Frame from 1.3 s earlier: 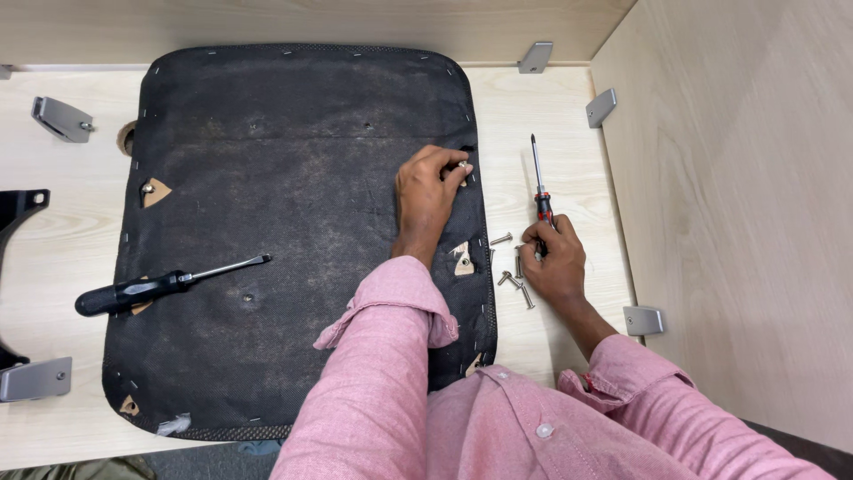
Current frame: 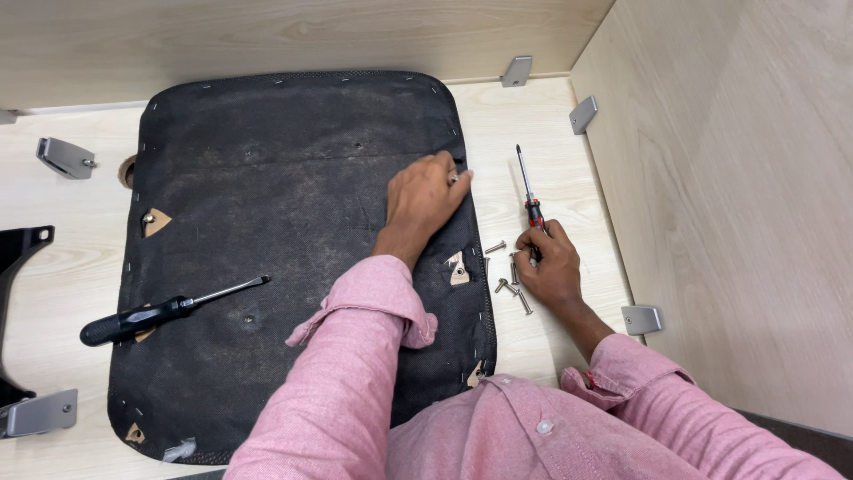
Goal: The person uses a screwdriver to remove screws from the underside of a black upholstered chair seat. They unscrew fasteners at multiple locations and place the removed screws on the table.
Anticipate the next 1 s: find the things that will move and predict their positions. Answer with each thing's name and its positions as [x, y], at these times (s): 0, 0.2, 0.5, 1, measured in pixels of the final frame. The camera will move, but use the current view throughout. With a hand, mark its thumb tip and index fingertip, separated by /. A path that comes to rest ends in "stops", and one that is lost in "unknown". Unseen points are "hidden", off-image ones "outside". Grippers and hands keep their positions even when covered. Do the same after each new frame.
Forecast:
silver metal screw: [453, 176] [491, 203] hidden hidden
left hand: [468, 174]/[448, 179] [501, 214]/[488, 202] [493, 227]/[495, 228] [497, 221]/[500, 226]

